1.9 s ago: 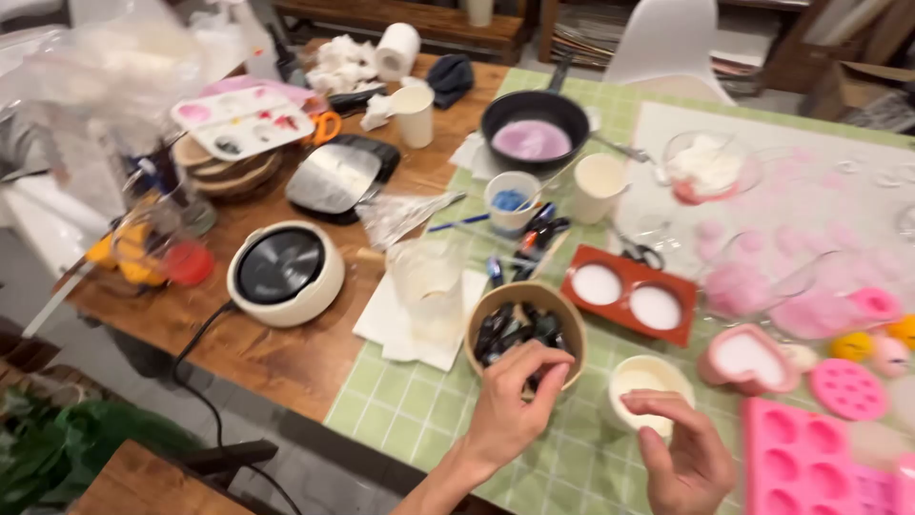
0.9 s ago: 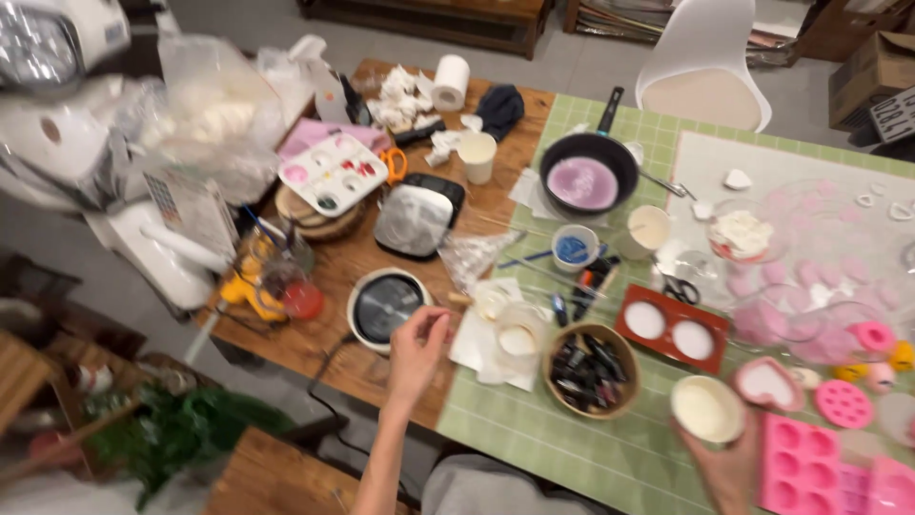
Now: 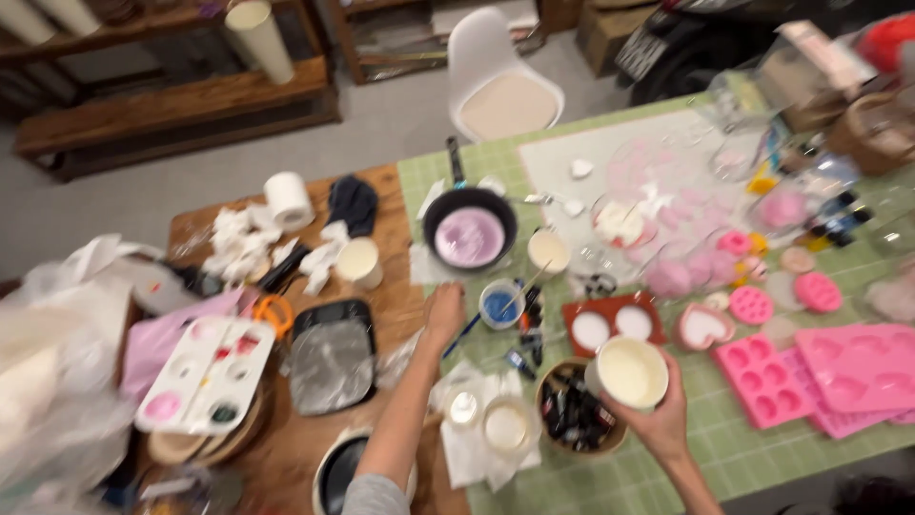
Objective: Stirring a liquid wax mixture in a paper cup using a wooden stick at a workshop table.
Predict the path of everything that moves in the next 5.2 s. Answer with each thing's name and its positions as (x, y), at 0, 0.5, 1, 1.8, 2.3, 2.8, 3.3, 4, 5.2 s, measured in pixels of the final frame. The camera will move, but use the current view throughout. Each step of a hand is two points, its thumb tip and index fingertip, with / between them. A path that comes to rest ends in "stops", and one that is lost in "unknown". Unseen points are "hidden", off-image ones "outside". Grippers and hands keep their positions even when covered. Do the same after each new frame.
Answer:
paper cup of cream wax: (628, 373) (614, 334) (664, 359) (677, 387) (680, 389) (729, 362) stops
thin wooden stick: hidden hidden (397, 283) (448, 334) (534, 277) (708, 280) (805, 292) outside outside
left hand: (458, 302)/(462, 294) (459, 296)/(463, 287) (372, 270)/(372, 270) (431, 322)/(429, 316) (534, 281)/(533, 271) (700, 289)/(701, 280) (810, 300)/(814, 292) outside outside
right hand: (604, 396)/(646, 348) (592, 359)/(630, 317) (639, 376)/(682, 346) (646, 401)/(688, 368) (666, 414)/(705, 357) (728, 403)/(748, 374) (827, 372)/(820, 364) outside unknown

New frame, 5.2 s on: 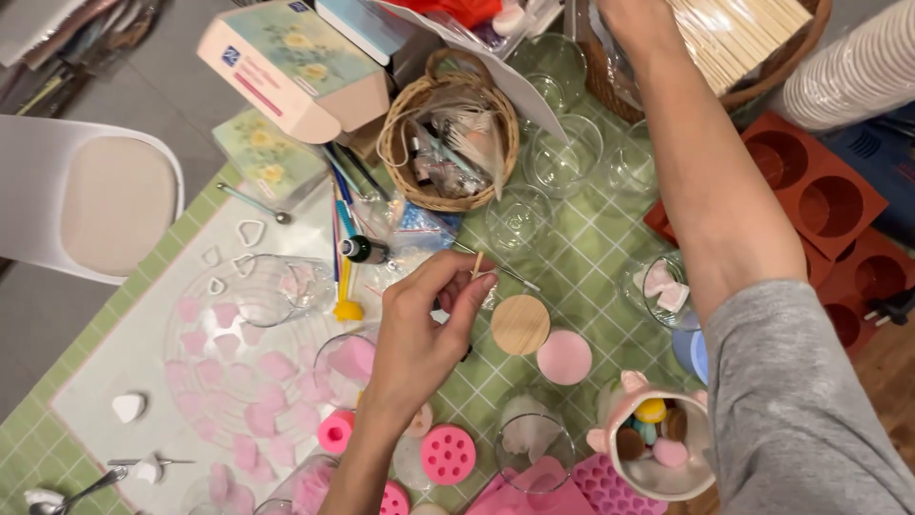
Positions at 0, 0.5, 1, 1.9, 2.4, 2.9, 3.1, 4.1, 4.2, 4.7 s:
thin wooden stick: (478, 266) (466, 274) (301, 453) outside outside outside outside outside outside outside
thin wooden stick: hidden hidden (574, 57) outside outside outside outside outside outside outside
left hand: (490, 284)/(489, 269) (480, 290)/(479, 280) (294, 472)/(292, 462) outside outside outside outside outside outside outside

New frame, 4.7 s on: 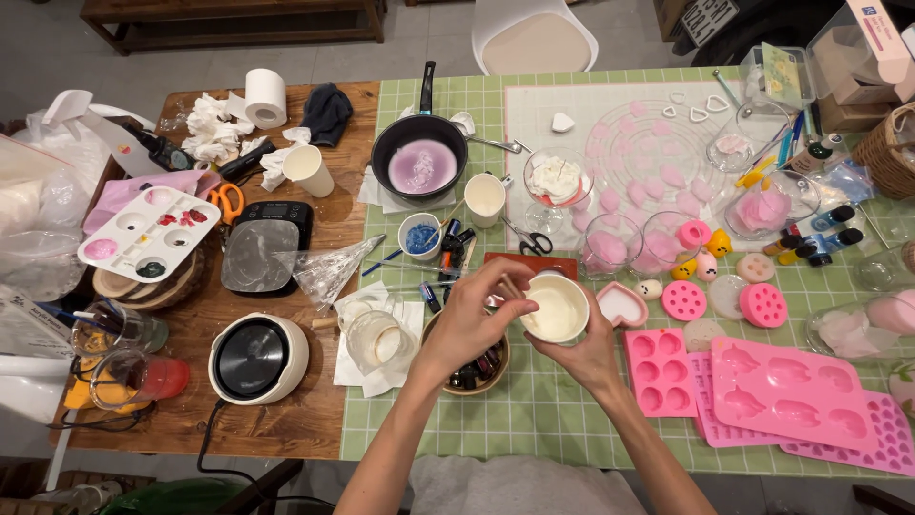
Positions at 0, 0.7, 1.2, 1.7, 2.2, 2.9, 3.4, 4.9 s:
thin wooden stick: (518, 296) (512, 310) (499, 305) (509, 304) (521, 301) (517, 305) (522, 309) (524, 292)
thin wooden stick: (519, 295) (512, 310) (499, 305) (509, 304) (521, 301) (517, 305) (522, 309) (524, 292)
left hand: (529, 301)/(525, 284) (507, 311)/(515, 310) (501, 307)/(510, 310) (505, 299)/(512, 303) (514, 304)/(519, 305) (518, 294)/(521, 297) stops
right hand: (529, 336)/(558, 280) (529, 339)/(555, 280) (530, 341)/(555, 284) (526, 339)/(551, 286) (522, 339)/(543, 287) (520, 334)/(544, 281) (513, 333)/(534, 282) (521, 327)/(544, 276)

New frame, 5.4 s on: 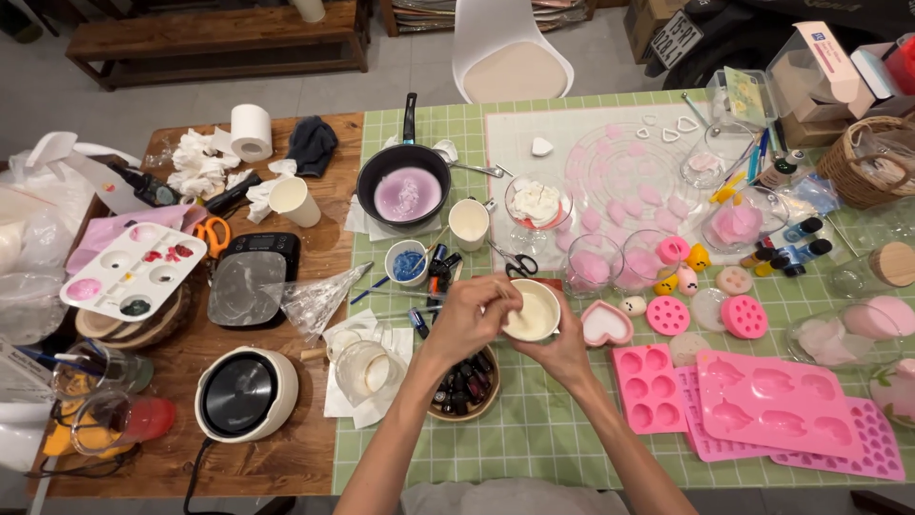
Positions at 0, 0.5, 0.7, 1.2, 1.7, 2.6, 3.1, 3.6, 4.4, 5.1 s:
thin wooden stick: (516, 312) (512, 296) (516, 295) (518, 303) (532, 321) (520, 312) (528, 318) (520, 306) (530, 317) (507, 305)
thin wooden stick: (516, 312) (512, 296) (516, 295) (518, 303) (532, 321) (520, 312) (528, 318) (520, 306) (530, 317) (507, 305)
left hand: (505, 298)/(511, 297) (513, 294)/(516, 296) (512, 293)/(515, 296) (519, 299)/(522, 300) (519, 311)/(527, 308) (515, 303)/(518, 302) (520, 305)/(523, 303) (524, 303)/(526, 304) (520, 311)/(521, 310) (514, 311)/(515, 310)

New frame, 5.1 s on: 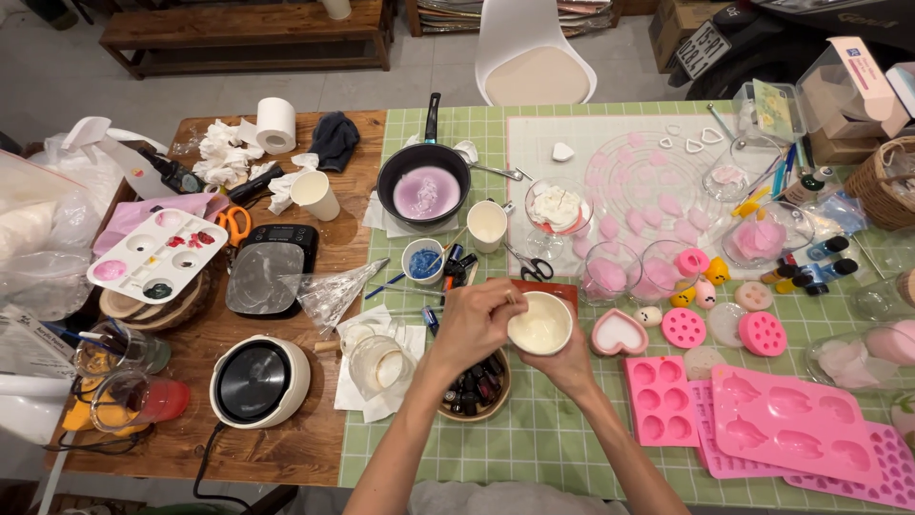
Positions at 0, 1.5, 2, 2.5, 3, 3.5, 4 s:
thin wooden stick: (516, 306) (512, 319) (513, 333) (513, 339) (507, 343) (513, 329) (504, 339)
thin wooden stick: (516, 306) (512, 319) (513, 330) (513, 339) (507, 343) (513, 329) (504, 339)
left hand: (523, 312)/(524, 311) (497, 315)/(503, 310) (485, 329)/(497, 324) (482, 335)/(486, 333) (471, 337)/(485, 330) (471, 337)/(479, 332) (476, 333)/(478, 330)
right hand: (516, 350)/(537, 299) (525, 348)/(550, 299) (529, 355)/(552, 304) (525, 362)/(543, 310) (523, 365)/(539, 314) stops

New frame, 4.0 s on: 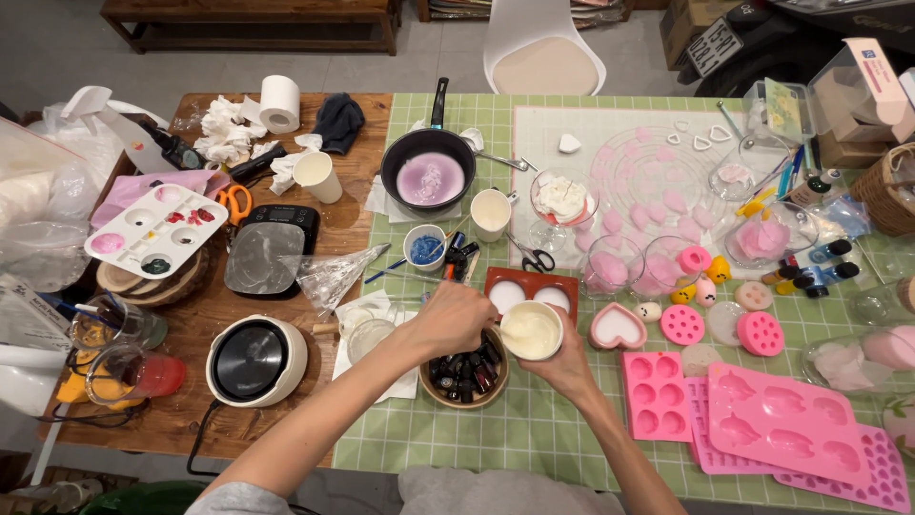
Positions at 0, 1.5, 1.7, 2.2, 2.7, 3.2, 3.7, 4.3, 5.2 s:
paper cup of cream wax: (530, 330) (542, 340) (542, 340) (563, 337) (553, 329) (551, 328) (548, 326) stops
thin wooden stick: (505, 330) (516, 324) (518, 324) (531, 320) (513, 323) (519, 296) (511, 320) (513, 315) (514, 326)
thin wooden stick: (505, 330) (516, 324) (518, 324) (531, 320) (513, 323) (519, 296) (511, 320) (513, 315) (514, 326)
left hand: (476, 323)/(478, 321) (475, 335)/(480, 334) (474, 336)/(479, 334) (476, 332)/(484, 329) (486, 299)/(489, 301) (486, 296)/(487, 298) (487, 307)/(487, 307) (485, 310)/(487, 310) (477, 313)/(481, 314)
right hand: (519, 360)/(537, 308) (523, 363)/(542, 314) (524, 364)/(542, 314) (537, 362)/(567, 310) (538, 357)/(566, 302) (537, 356)/(563, 300) (535, 355)/(557, 302) stops

